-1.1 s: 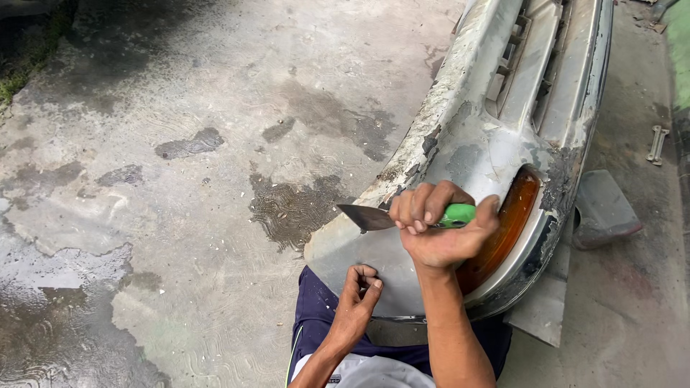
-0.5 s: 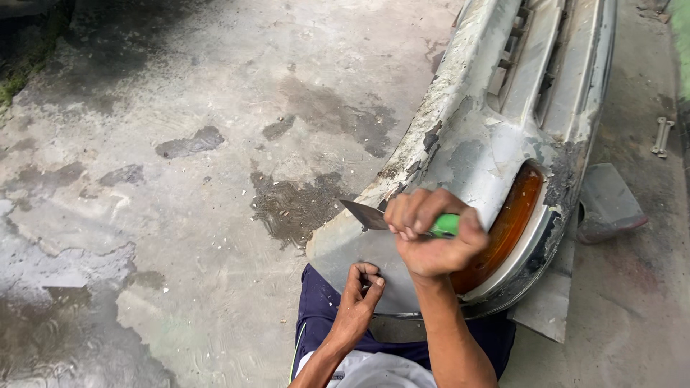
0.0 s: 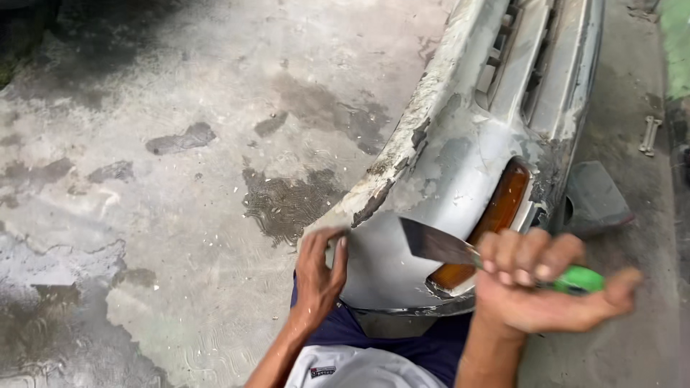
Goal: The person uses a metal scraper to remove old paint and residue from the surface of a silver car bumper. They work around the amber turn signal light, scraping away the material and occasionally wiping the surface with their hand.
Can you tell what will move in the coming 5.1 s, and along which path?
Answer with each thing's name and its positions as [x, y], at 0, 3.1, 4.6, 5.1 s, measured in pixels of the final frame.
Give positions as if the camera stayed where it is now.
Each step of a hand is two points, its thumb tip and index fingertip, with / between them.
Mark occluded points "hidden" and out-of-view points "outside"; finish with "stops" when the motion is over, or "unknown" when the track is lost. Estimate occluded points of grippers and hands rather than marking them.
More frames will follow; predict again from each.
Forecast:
metal scraper with green handle: [496, 262] [598, 359] [657, 379] outside
silver car bumper with amber light: [482, 138] [499, 127] [538, 118] [540, 122]
left hand: [344, 242]/[345, 230] [367, 170]/[366, 176] [560, 153]/[532, 129] [566, 161]/[534, 124]
right hand: [632, 281]/[534, 280] outside outside outside

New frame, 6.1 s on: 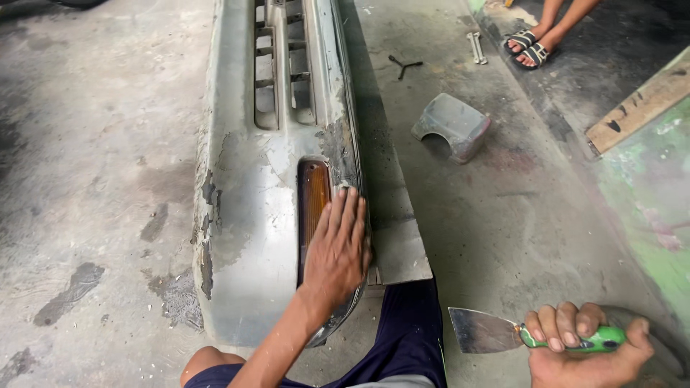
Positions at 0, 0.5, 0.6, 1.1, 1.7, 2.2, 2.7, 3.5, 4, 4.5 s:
metal scraper with green handle: [530, 335] [483, 317] [451, 311] [381, 316] [393, 228] [372, 271] [366, 192] [376, 212] [369, 189] [381, 260]
left hand: [372, 239]/[364, 196] [374, 308]/[376, 266] [377, 317]/[381, 289] [360, 302]/[343, 316] [261, 227]/[254, 210] [332, 272]/[331, 256] [330, 194]/[328, 190] [337, 205]/[336, 198] [322, 186]/[324, 168] [338, 264]/[338, 255]
right hand: [640, 320]/[585, 336] [581, 294]/[530, 318] [537, 274]/[500, 303] [378, 330]/[372, 308] [362, 223]/[362, 219] [353, 271]/[361, 272] [352, 199]/[366, 195] [364, 209]/[368, 208] [342, 183]/[348, 182] [357, 263]/[363, 261]

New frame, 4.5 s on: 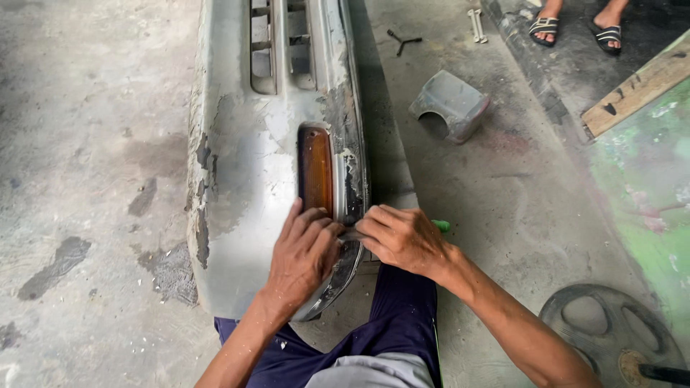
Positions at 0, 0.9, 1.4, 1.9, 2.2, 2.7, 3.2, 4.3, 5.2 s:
metal scraper with green handle: [383, 231] [387, 227] [379, 154] [383, 190] [380, 149] [391, 231] [389, 164] [412, 289] [362, 293]
left hand: [339, 234]/[340, 225] [346, 218]/[350, 210] [336, 155]/[335, 152] [340, 189]/[343, 187] [339, 140]/[334, 142] [345, 225]/[350, 217] [349, 161]/[349, 155] [343, 246]/[335, 221] [221, 183]/[184, 167]
right hand: [359, 234]/[365, 231] [364, 220]/[374, 220] [348, 157]/[363, 163] [356, 190]/[365, 186] [350, 147]/[365, 147] [364, 228]/[377, 228] [358, 165]/[366, 165] [403, 276]/[406, 268] [356, 279]/[358, 281]

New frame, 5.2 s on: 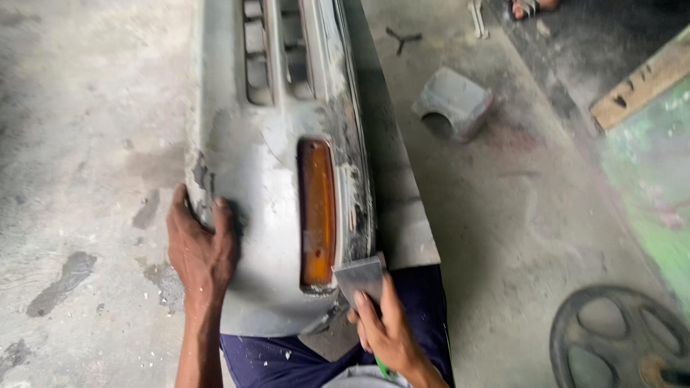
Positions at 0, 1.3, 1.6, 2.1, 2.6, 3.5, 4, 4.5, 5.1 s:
metal scraper with green handle: [370, 307] [372, 300] [375, 319] [375, 318] [379, 321] [369, 328] [385, 316] [363, 302] [362, 328]
right hand: [363, 292]/[365, 294] [366, 283]/[369, 284] [368, 298]/[371, 300] [364, 296]/[372, 301] [370, 304]/[374, 307] [361, 311]/[366, 313] [380, 300]/[381, 299] [356, 288]/[360, 286] [357, 301]/[361, 303]

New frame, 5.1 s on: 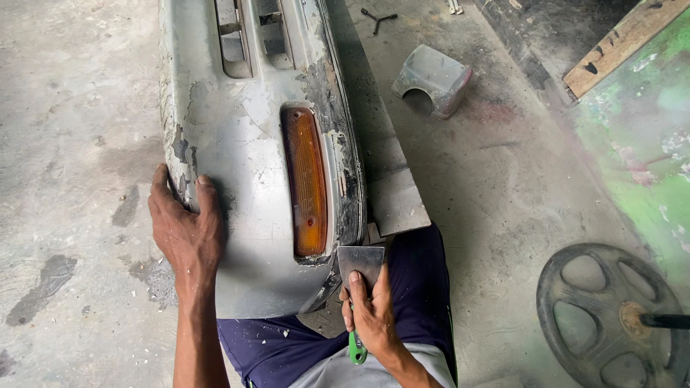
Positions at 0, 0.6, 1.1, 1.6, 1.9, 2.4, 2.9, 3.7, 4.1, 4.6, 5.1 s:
metal scraper with green handle: [359, 300] [364, 281] [370, 278] [366, 293] [365, 297] [366, 281] [361, 305] [400, 306] [406, 301] [384, 271] [383, 264]
left hand: [200, 183]/[161, 167] [200, 183]/[161, 168] [200, 183]/[160, 167] [200, 182]/[161, 167] [201, 183]/[162, 168] [201, 185]/[163, 169] [201, 185]/[163, 168] [338, 241]/[320, 237] [341, 232]/[335, 244] [355, 261]/[360, 248] [360, 257]/[366, 241]
right hand: [351, 274]/[356, 277] [356, 257]/[361, 262] [358, 251]/[361, 257] [355, 256]/[359, 260] [354, 266]/[361, 273] [356, 255]/[360, 259] [355, 278]/[357, 278] [392, 278]/[391, 282] [400, 275]/[400, 280] [371, 242]/[368, 243] [369, 241]/[363, 243]

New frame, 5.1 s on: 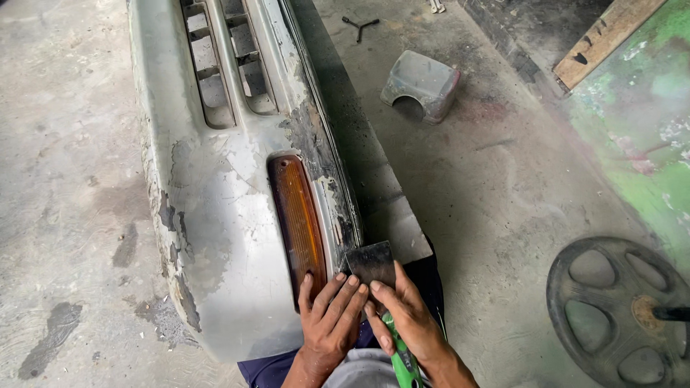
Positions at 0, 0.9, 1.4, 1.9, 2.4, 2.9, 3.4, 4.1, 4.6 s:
metal scraper with green handle: [386, 308] [385, 319] [385, 315] [387, 304] [388, 307] [389, 317] [379, 308] [385, 320] [402, 294]
left hand: [362, 306]/[366, 288] [363, 309]/[366, 292] [365, 305]/[365, 285] [367, 312]/[368, 286] [370, 301]/[368, 276] [374, 309]/[371, 282] [359, 304]/[359, 275] [369, 309]/[367, 280] [367, 272]/[352, 239]
right hand: [369, 286]/[363, 287] [372, 288]/[370, 287] [368, 284]/[364, 283] [374, 283]/[360, 274] [369, 280]/[362, 282] [371, 290]/[361, 288] [366, 277]/[352, 265] [368, 289]/[364, 288] [393, 267]/[394, 263]

